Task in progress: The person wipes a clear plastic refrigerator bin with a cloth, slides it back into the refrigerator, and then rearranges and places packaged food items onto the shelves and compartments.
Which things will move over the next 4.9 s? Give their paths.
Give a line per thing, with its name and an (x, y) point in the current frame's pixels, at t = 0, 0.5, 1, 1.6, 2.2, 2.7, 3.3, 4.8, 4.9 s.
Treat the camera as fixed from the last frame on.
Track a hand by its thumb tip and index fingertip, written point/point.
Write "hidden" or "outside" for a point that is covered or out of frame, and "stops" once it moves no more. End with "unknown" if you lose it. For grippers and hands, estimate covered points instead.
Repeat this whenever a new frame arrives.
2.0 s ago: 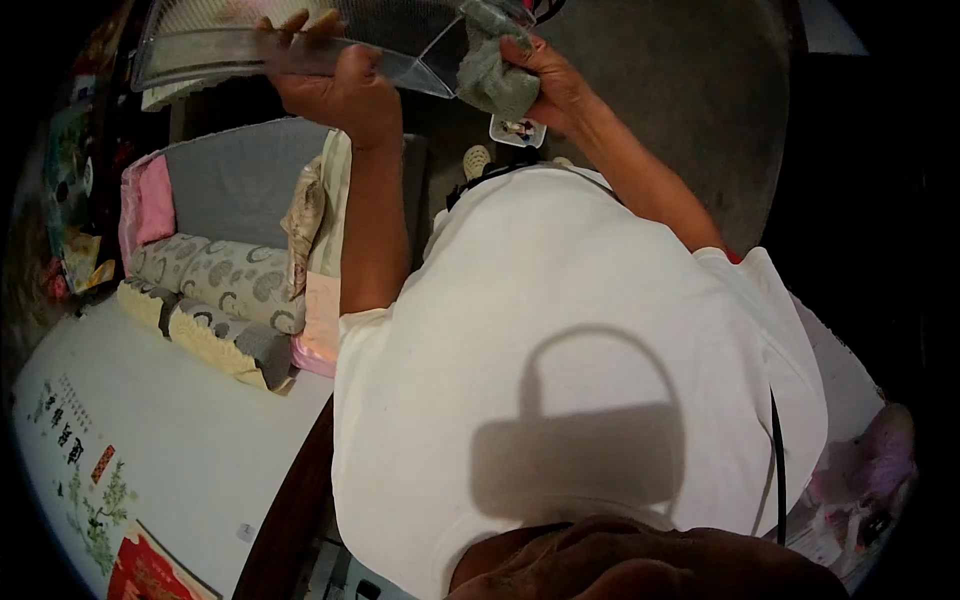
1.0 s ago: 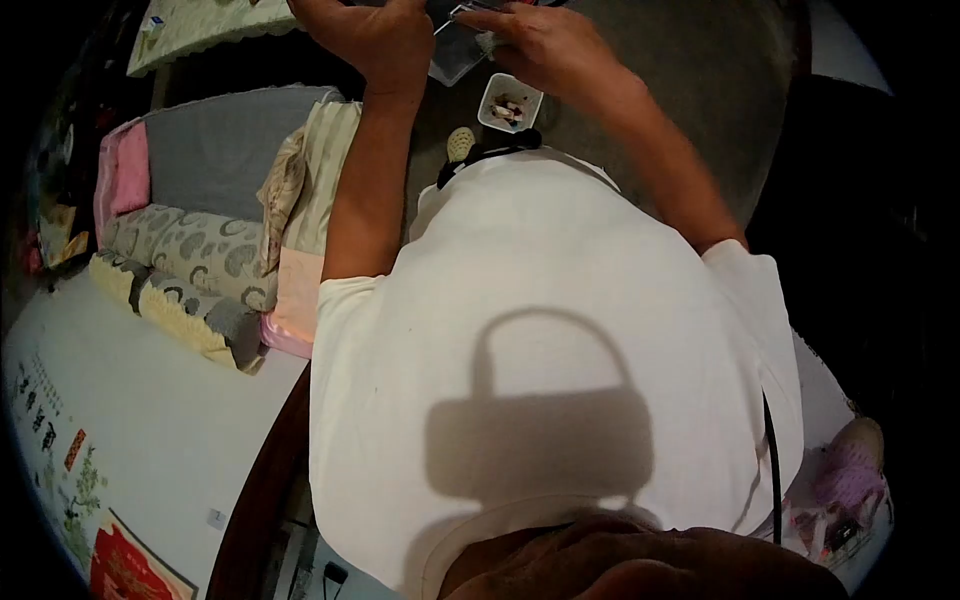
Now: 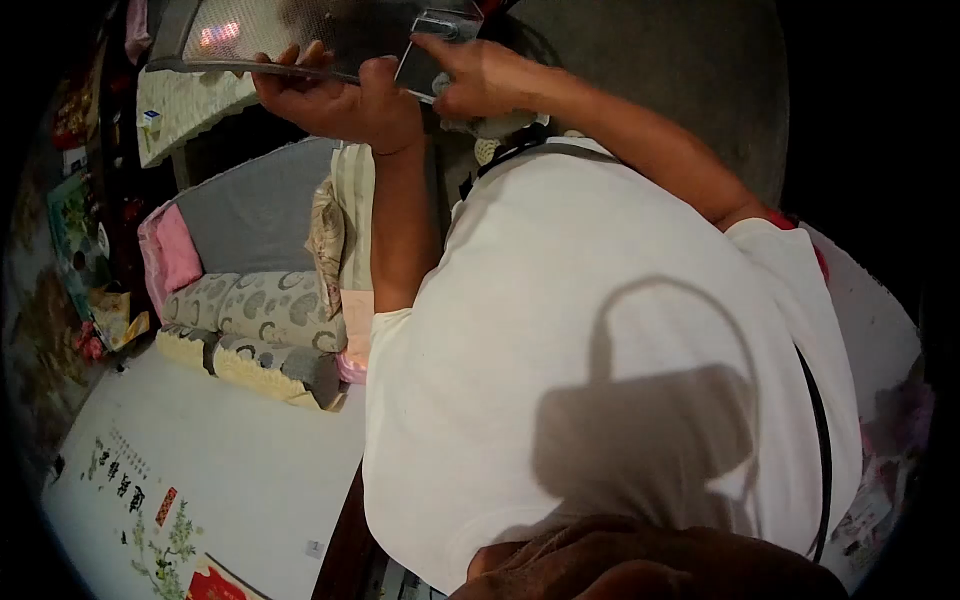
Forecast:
clear plastic refrigerator bin: (315, 33) (319, 53) (352, 58) (400, 93) (411, 125) (413, 107) (423, 93) outside outside
gray-green cleaning cloth: (450, 82) (494, 108) hidden hidden hidden hidden hidden (421, 26) (423, 23)
left hand: (380, 58)/(265, 61) (370, 69)/(267, 73) (395, 67)/(286, 64) (349, 62)/(275, 41) (344, 61)/(279, 48) (364, 68)/(309, 34) (343, 53)/(300, 30) outside outside
right hand: (442, 102)/(423, 40) (466, 101)/(433, 63) (480, 87)/(433, 56) (497, 105)/(498, 91) (410, 97)/(402, 93) (451, 101)/(443, 95) (462, 84)/(470, 77) (438, 18)/outside (444, 27)/outside

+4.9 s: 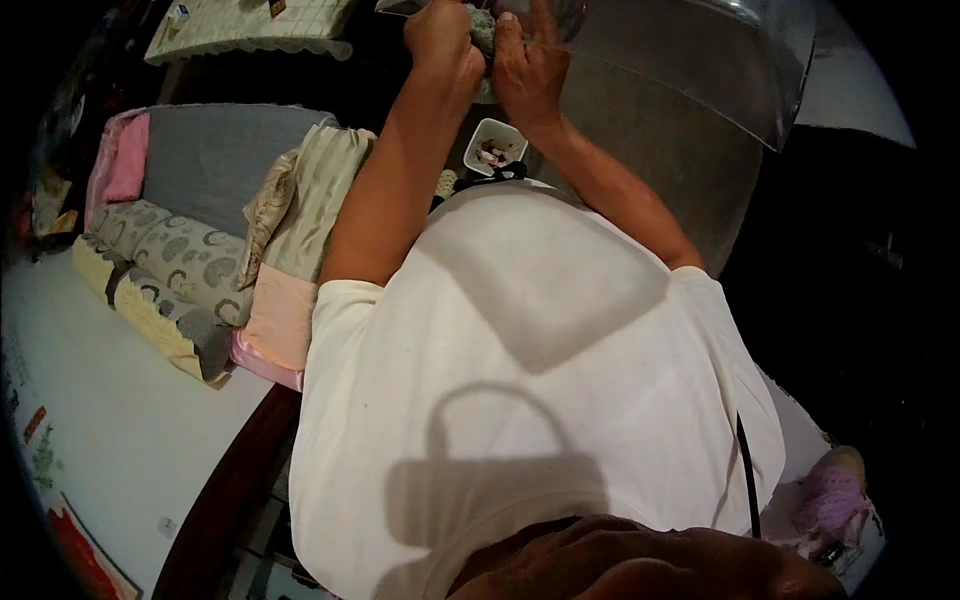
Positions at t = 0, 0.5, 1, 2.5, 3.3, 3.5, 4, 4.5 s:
clear plastic refrigerator bin: (645, 37) (483, 29) (384, 34) (395, 52) (378, 19) (392, 13) (383, 3) (393, 4)
gray-green cleaning cloth: (480, 33) (485, 44) (494, 46) (491, 108) (496, 58) (453, 14) (413, 17) (427, 28)
left hand: outside (463, 15)/(471, 14) (375, 25)/outside (330, 37)/(345, 10) (354, 23)/outside (378, 25)/outside (385, 20)/outside (394, 33)/outside
right hand: (492, 45)/(503, 22) (508, 14)/outside outside (500, 57)/(493, 44) (492, 62)/(490, 31) (468, 31)/outside (417, 39)/(438, 3) (428, 51)/(429, 23)

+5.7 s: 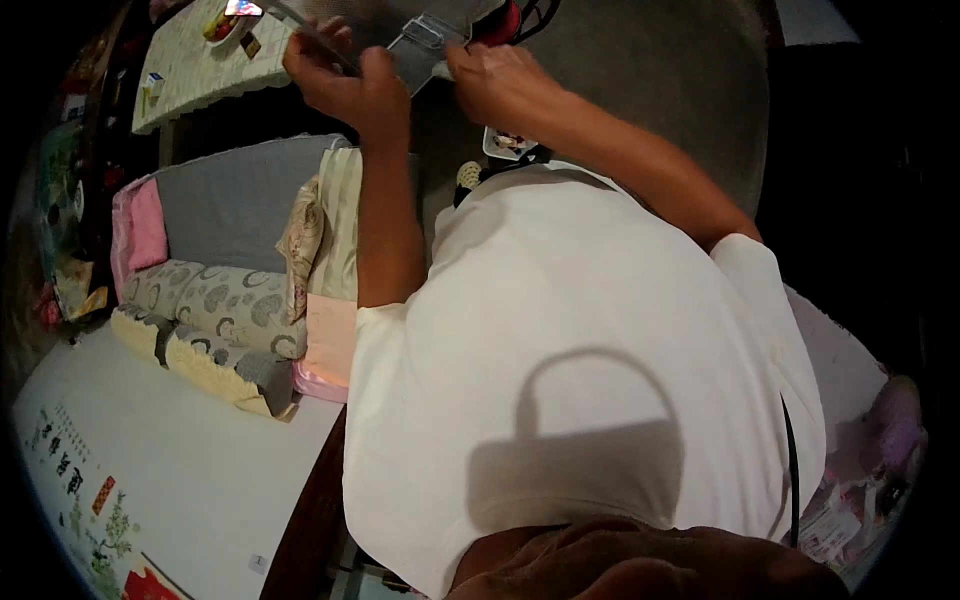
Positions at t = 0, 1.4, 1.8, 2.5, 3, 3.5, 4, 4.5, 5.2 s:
clear plastic refrigerator bin: (382, 22) (344, 44) (385, 44) (401, 40) (410, 18) (431, 4) (456, 26) (456, 10) (339, 3)
gray-green cleaning cloth: hidden (504, 92) (452, 42) (482, 50) outside outside outside outside (607, 57)
left hand: (369, 49)/(316, 23) (317, 58)/(285, 36) (367, 47)/(351, 8) (381, 33)/outside (354, 26)/(331, 15) (406, 52)/(408, 56) (429, 47)/(403, 34) (428, 33)/(406, 27) (325, 24)/(280, 3)
right hand: (463, 76)/(457, 52) (479, 20)/(483, 17) (509, 1)/(491, 15) (514, 3)/(484, 6) outside (426, 42)/(396, 14) outside outside (580, 25)/(569, 23)

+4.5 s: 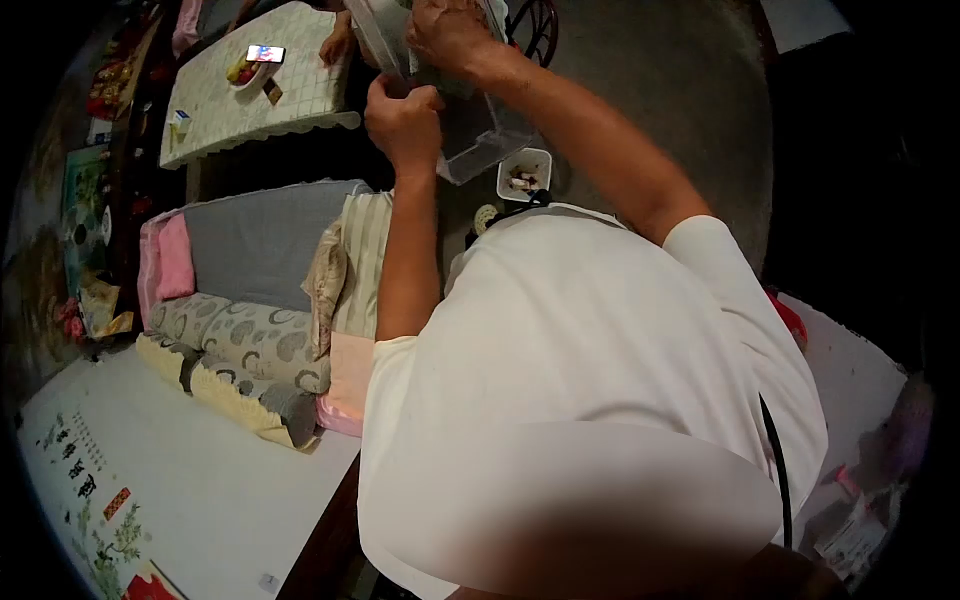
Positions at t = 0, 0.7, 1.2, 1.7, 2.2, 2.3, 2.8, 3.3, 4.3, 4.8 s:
clear plastic refrigerator bin: (450, 67) (347, 66) (329, 49) (348, 83) (360, 103) (385, 116) (378, 138) (370, 192) (430, 509) (476, 578)
gray-green cleaning cloth: (408, 33) (587, 99) (547, 127) (465, 104) (330, 88) (418, 62) (402, 101) (440, 209) (407, 545) (464, 591)
left hand: (427, 91)/(408, 85) (337, 86)/(297, 66) (351, 51)/(310, 9) unknown
right hand: (418, 27)/outside (558, 71)/(550, 70) (536, 89)/(519, 77) unknown

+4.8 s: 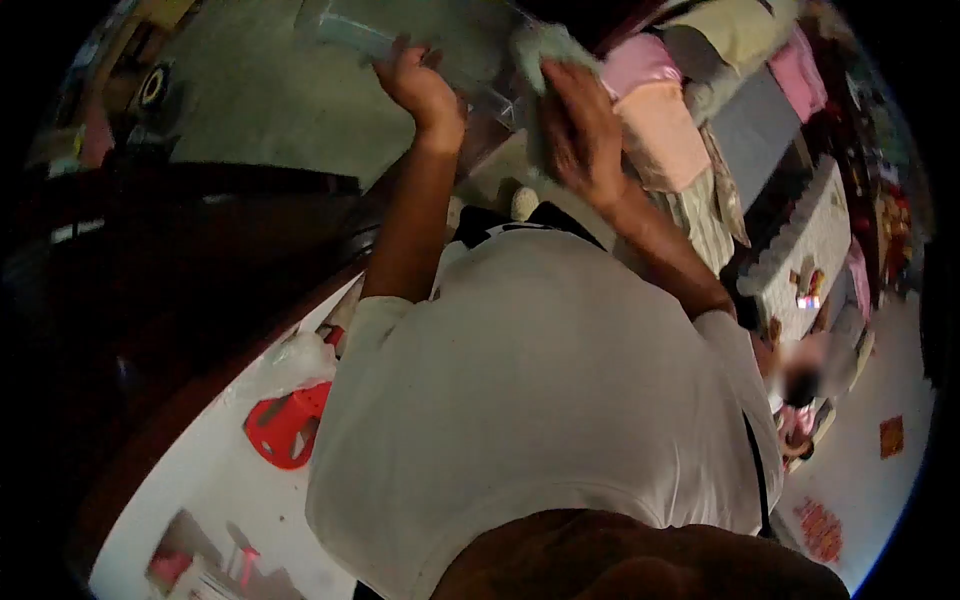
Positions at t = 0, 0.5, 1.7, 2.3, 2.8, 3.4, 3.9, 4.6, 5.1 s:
clear plastic refrigerator bin: (420, 42) (372, 34) hidden hidden hidden hidden hidden hidden hidden
gray-green cleaning cloth: (547, 67) (329, 12) outside outside hidden hidden hidden hidden hidden
left hand: (414, 50)/(399, 42) (343, 20)/(339, 19) unknown
right hand: (545, 120)/(537, 70) (335, 20)/outside unknown

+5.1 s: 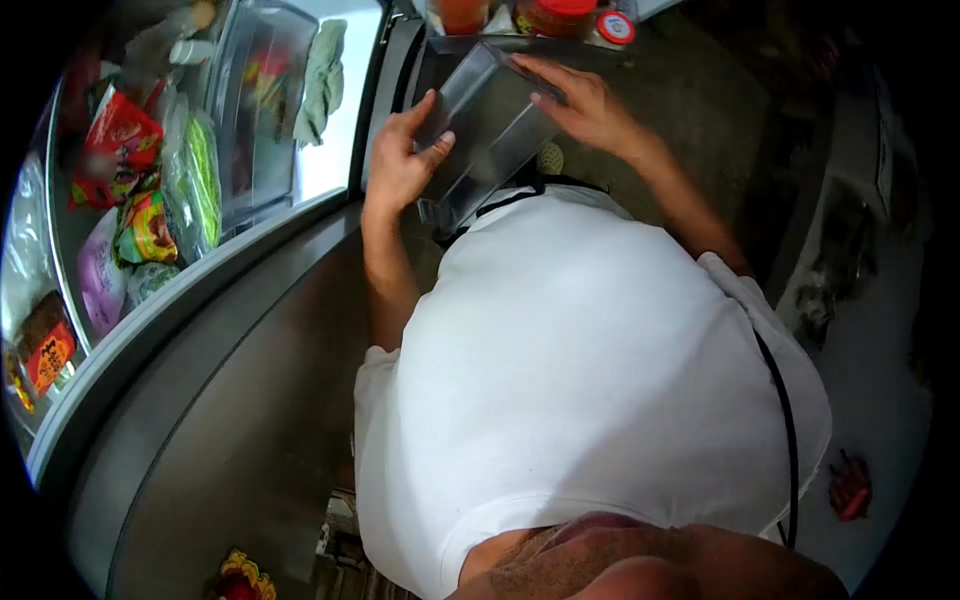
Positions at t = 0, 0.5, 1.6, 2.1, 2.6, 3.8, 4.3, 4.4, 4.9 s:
clear plastic refrigerator bin: (483, 138) (485, 5) hidden hidden hidden hidden hidden hidden hidden
left hand: (449, 136)/(429, 96) (468, 34)/outside unknown
right hand: (525, 107)/(514, 56) (677, 176)/(723, 59) unknown

